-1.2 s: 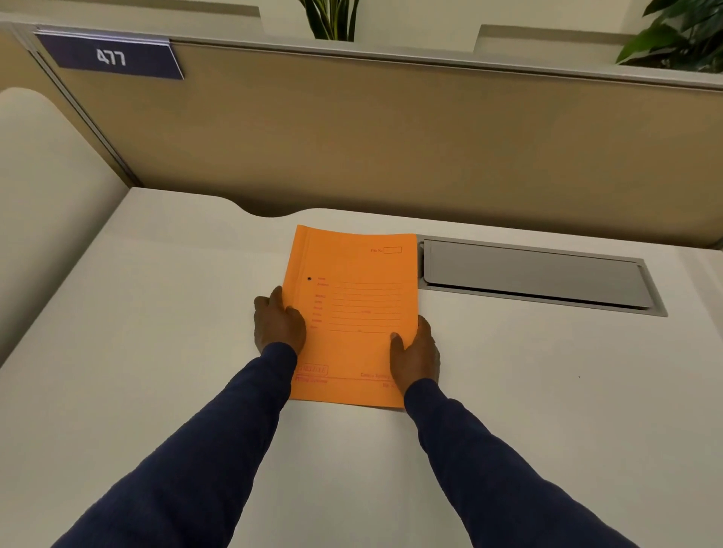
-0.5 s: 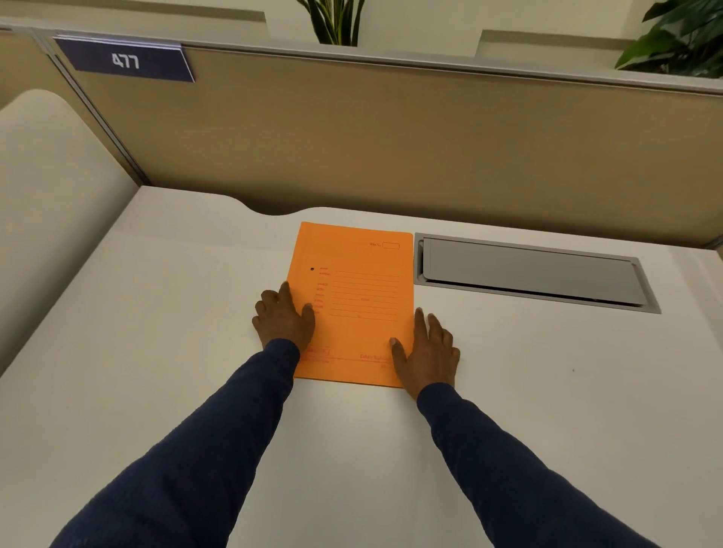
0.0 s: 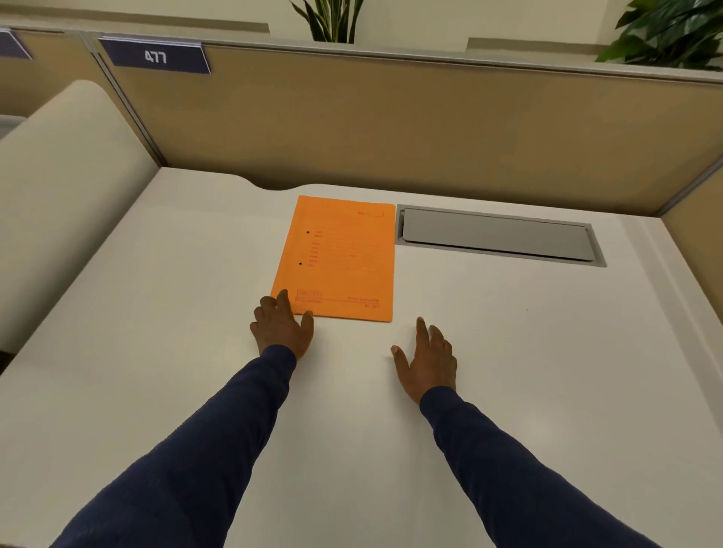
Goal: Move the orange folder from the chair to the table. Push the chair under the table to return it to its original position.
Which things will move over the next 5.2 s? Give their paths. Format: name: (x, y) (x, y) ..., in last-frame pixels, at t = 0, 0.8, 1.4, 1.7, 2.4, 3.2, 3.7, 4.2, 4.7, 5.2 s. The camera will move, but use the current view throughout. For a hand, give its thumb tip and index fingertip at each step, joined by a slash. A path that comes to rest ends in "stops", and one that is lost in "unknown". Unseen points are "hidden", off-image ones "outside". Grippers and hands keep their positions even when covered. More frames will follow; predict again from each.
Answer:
left hand: (307, 312)/(281, 295) outside outside outside outside unknown
right hand: (397, 347)/(424, 320) outside outside outside outside unknown

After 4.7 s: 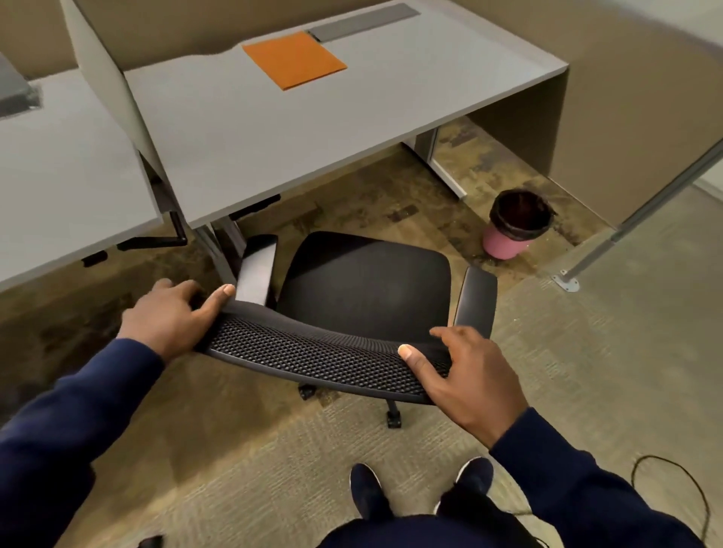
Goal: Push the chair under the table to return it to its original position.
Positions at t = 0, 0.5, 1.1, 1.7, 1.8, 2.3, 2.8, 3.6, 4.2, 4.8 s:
black mesh-back office chair: (356, 322) (360, 318) (370, 312) (391, 293) (397, 288) (419, 263) (423, 241) (410, 212) (403, 200) (393, 194)
left hand: (231, 290)/(201, 298) (255, 274)/(231, 287) (282, 266)/(256, 287) (333, 226)/(303, 253) (347, 221)/(314, 246) (410, 189)/(374, 216) (439, 159)/(405, 191) (433, 110)/(408, 147) (419, 89)/(403, 121) (399, 80)/(385, 111)
right hand: (409, 348)/(431, 329) (424, 323)/(441, 335) (448, 319)/(469, 348) (487, 260)/(506, 293) (500, 248)/(517, 280) (547, 180)/(566, 209) (551, 136)/(572, 160) (514, 79)/(523, 100) (498, 57)/(508, 80) (478, 52)/(489, 73)

